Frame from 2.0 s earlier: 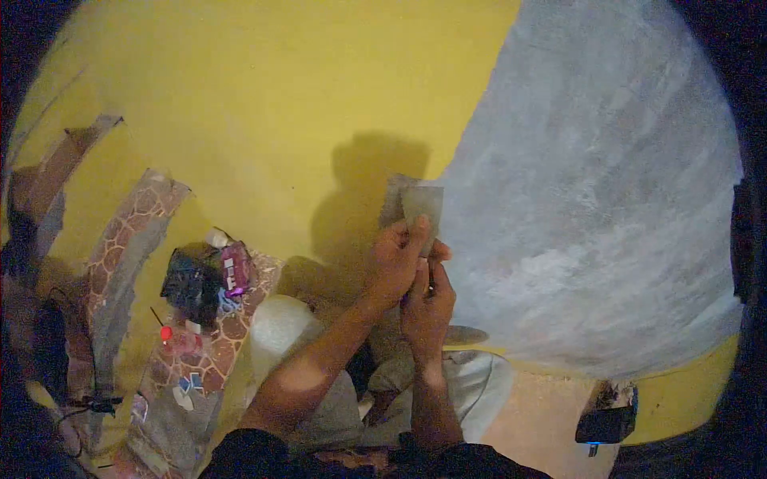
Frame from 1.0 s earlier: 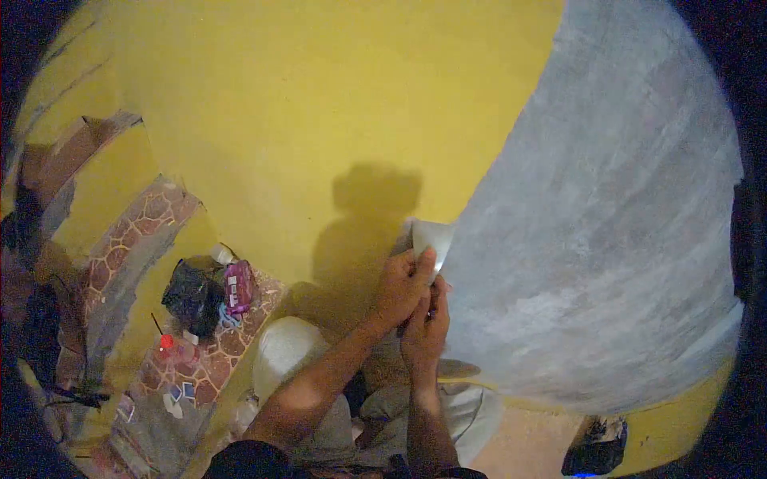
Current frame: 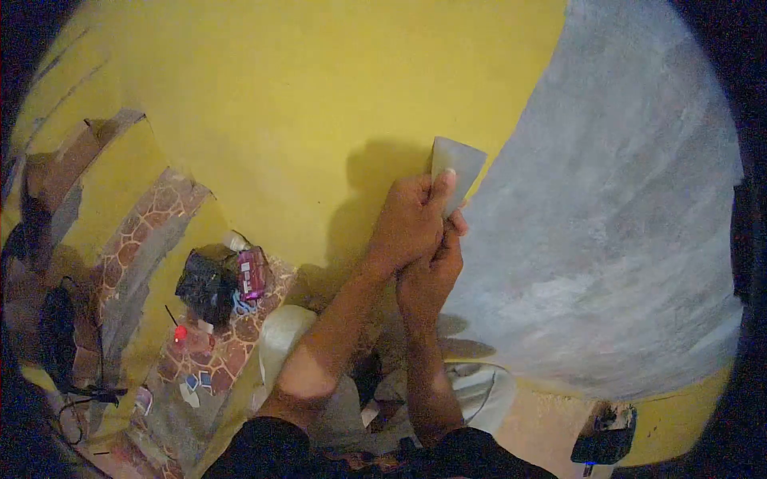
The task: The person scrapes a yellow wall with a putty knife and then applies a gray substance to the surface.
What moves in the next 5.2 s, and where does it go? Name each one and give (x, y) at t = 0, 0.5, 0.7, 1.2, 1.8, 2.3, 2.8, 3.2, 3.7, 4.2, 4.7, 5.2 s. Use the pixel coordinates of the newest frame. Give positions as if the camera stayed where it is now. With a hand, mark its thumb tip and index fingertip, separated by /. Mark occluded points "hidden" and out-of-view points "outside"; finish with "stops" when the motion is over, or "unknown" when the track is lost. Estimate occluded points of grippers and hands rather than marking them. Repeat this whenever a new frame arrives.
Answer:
metal putty knife: (451, 187) (428, 234) (429, 235) (429, 226) (429, 238) (429, 239) (428, 227) (436, 241) (422, 183) (445, 263) (436, 257) (440, 254)
left hand: (451, 173)/(447, 214) (423, 228)/(433, 249) (424, 226)/(435, 251) (430, 220)/(432, 248) (426, 235)/(434, 258) (430, 241)/(436, 265) (428, 226)/(432, 250) (435, 240)/(440, 263) (418, 181)/(442, 213) (395, 215)/(432, 241) (390, 215)/(430, 241) (443, 259)/(441, 269)
right hand: (425, 226)/(430, 213) (414, 270)/(408, 267) (416, 271)/(407, 264) (410, 257)/(405, 252) (417, 274)/(413, 269) (419, 278)/(422, 268) (404, 265)/(410, 255) (420, 281)/(413, 275) (432, 219)/(435, 206) (440, 295)/(429, 300) (436, 294)/(423, 300) (437, 286)/(424, 293)

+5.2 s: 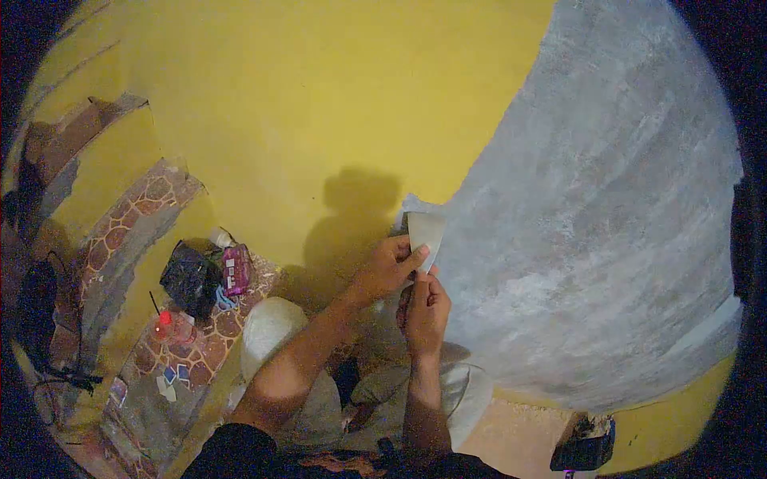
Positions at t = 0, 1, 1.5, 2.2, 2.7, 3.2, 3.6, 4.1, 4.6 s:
metal putty knife: (424, 247) (423, 233) (417, 197) (423, 237) (420, 235) (420, 234) (418, 231) (420, 225) (423, 232)
left hand: (427, 251)/(424, 262) (424, 232)/(430, 256) (413, 188)/(433, 218) (418, 233)/(415, 251) (420, 225)/(424, 238) (422, 226)/(424, 240) (420, 228)/(424, 246) (419, 214)/(423, 239) (421, 227)/(426, 247)
right hand: (421, 274)/(409, 282) (418, 264)/(404, 267) (421, 226)/(419, 221) (419, 264)/(404, 272) (412, 261)/(404, 256) (409, 260)/(404, 251) (410, 255)/(404, 246) (416, 252)/(414, 241) (418, 260)/(407, 254)

